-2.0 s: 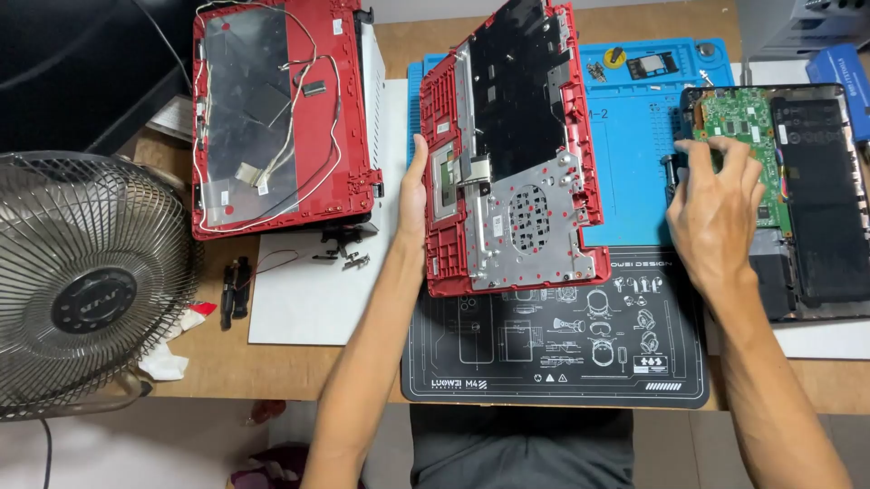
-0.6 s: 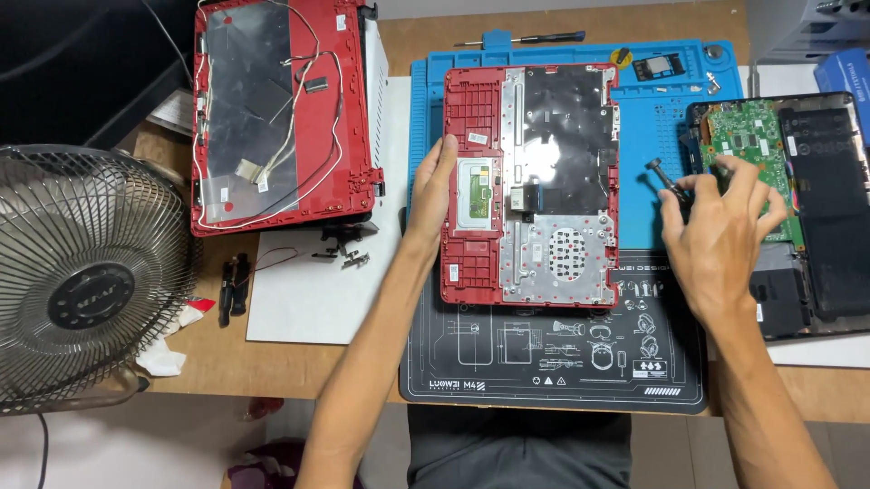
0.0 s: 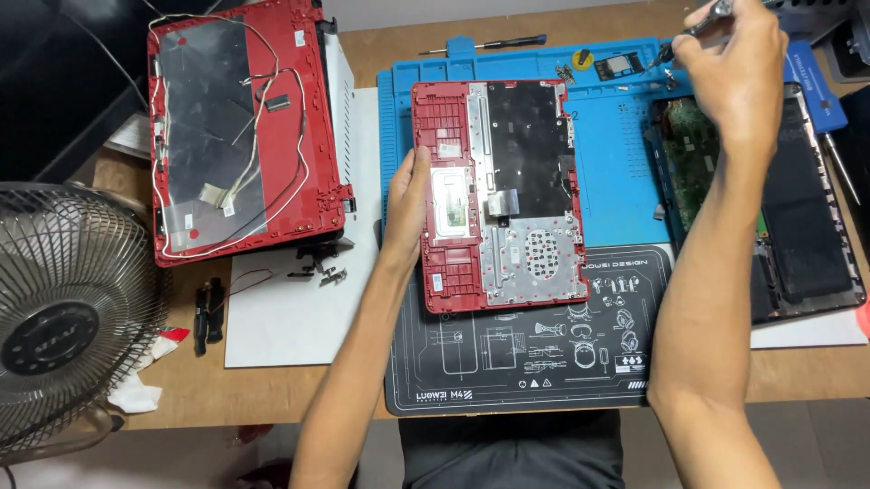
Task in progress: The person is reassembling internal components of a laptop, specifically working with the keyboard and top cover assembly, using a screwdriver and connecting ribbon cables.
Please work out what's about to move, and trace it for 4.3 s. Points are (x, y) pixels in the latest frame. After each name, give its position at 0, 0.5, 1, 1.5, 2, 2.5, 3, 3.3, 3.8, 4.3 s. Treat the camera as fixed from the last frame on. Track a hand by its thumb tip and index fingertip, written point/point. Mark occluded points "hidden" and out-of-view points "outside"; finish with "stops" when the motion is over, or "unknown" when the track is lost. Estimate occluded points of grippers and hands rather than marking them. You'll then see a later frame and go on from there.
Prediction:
black screwdriver with silver cap: (691, 33) (678, 53) (666, 53) (498, 93) (481, 112) (476, 123) stops
left hand: (424, 150)/(428, 136) (461, 163)/(443, 133) (462, 166)/(443, 138) (468, 175)/(466, 154) (467, 175)/(467, 177) stops
right hand: (683, 38)/(690, 26) (672, 48)/(674, 46) (663, 46)/(666, 43) (496, 95)/(500, 92) (475, 114)/(478, 113) (470, 127)/(490, 130) (473, 125)/(489, 127) (475, 125)/(491, 128) (475, 126)/(484, 129) (476, 127)/(481, 124)

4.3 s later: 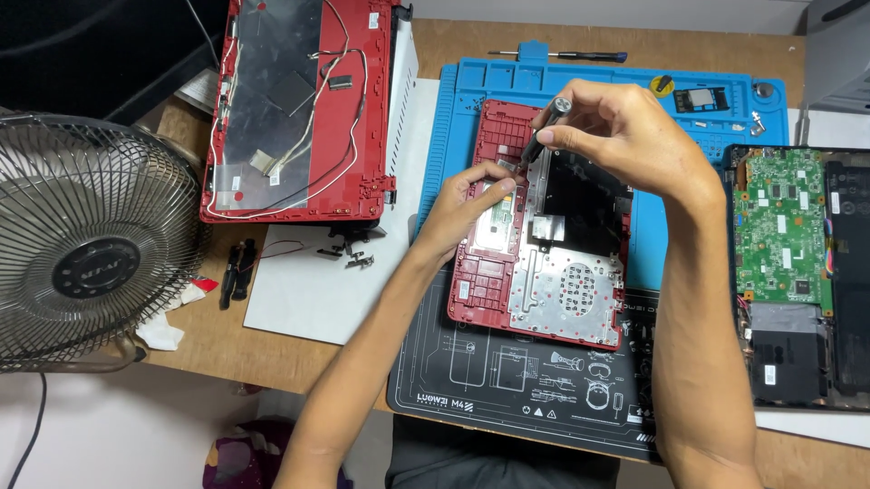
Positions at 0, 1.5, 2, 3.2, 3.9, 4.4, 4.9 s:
black screwdriver with silver cap: (542, 136) (544, 136) (543, 133) (544, 136) (564, 126) (603, 106) (557, 161)
left hand: (513, 183)/(514, 187) (513, 183)/(510, 187) (511, 182)/(510, 187) (502, 171)/(508, 183) stops
right hand: (536, 139)/(542, 137) (541, 142)/(541, 138) (543, 135)/(548, 127) (539, 141)/(558, 134) (570, 121)/(583, 100) (588, 124)/(597, 96) (557, 178)/(546, 167)

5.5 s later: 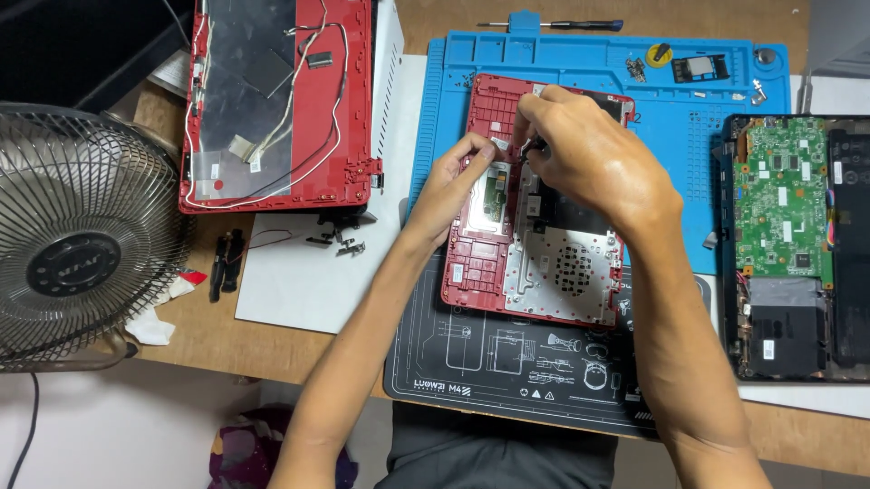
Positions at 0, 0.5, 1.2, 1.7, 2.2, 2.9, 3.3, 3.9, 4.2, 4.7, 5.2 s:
right hand: (549, 155)/(526, 146) (522, 148)/(530, 136) (534, 160)/(533, 139) (528, 157)/(527, 132) (520, 159)/(518, 123) (531, 143)/(530, 122) (532, 153)/(527, 133) (529, 150)/(526, 127) (528, 152)/(519, 129) (533, 153)/(526, 132) (533, 161)/(523, 131)

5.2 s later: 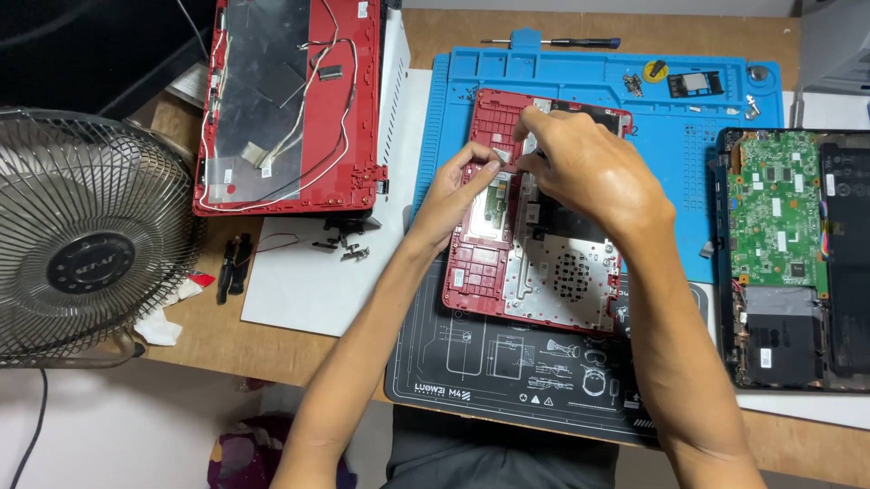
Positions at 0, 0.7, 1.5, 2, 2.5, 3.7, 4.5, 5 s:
red laptop keyboard cover assembly: (538, 209) (539, 210) (538, 210) (538, 210) (538, 210) (535, 177) stops
black screwdriver with silver cap: (536, 151) (544, 142) (544, 141) (548, 139) (547, 138) (566, 136) (564, 157) (559, 171)
left hand: (499, 160)/(504, 161) (498, 162)/(505, 162) (501, 168)/(501, 174) (502, 169)/(505, 175) (489, 152)/(510, 158) (474, 147)/(452, 136) (488, 156)/(486, 129) (488, 155)/(470, 127)
right hand: (534, 170)/(524, 141) (536, 163)/(528, 131) (525, 159)/(527, 135) (526, 154)/(526, 136) (528, 157)/(532, 134) (545, 151)/(539, 128) (544, 172)/(540, 151) (541, 193)/(539, 180)

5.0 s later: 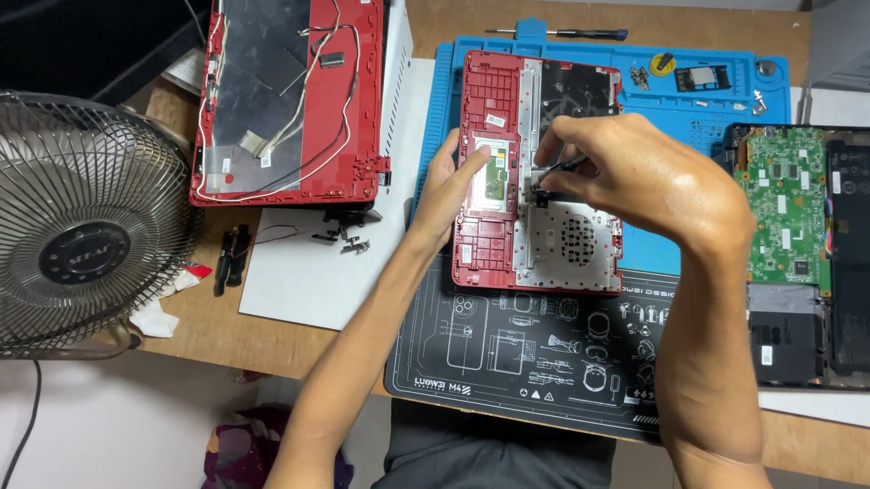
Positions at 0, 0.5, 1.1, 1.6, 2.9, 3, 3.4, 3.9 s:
black screwdriver with silver cap: (564, 164) (554, 173) (541, 181) (537, 182) stops
left hand: (491, 147)/(473, 118) (492, 147)/(490, 122) (491, 147)/(493, 123) (492, 146)/(488, 120) (491, 148)/(475, 120) (493, 148)/(489, 121) stops
right hand: (546, 187)/(543, 174) (545, 192)/(540, 185) (527, 201)/(535, 191) (519, 197)/(534, 193) (510, 202)/(522, 177) (534, 192)/(515, 181) (510, 203)/(519, 175) (520, 204)/(521, 171)

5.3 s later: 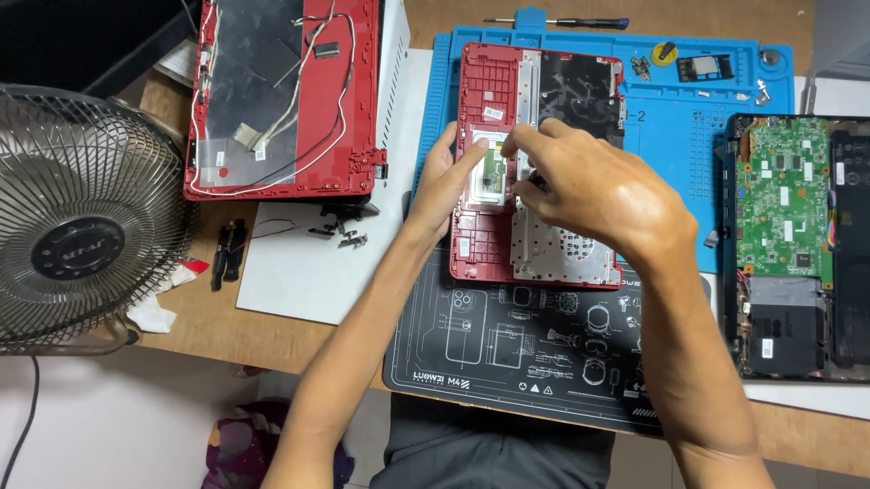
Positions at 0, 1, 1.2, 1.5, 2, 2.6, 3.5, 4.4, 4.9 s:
left hand: (490, 138)/(481, 111) (486, 140)/(454, 117) (490, 138)/(481, 110) (487, 139)/(453, 119) (489, 138)/(487, 112) stops
right hand: (516, 189)/(511, 150) (512, 194)/(512, 149) (517, 182)/(531, 170) (507, 189)/(512, 155) (523, 180)/(515, 156) (521, 191)/(519, 161) (522, 193)/(517, 172) (522, 198)/(527, 173) (521, 204)/(524, 173)

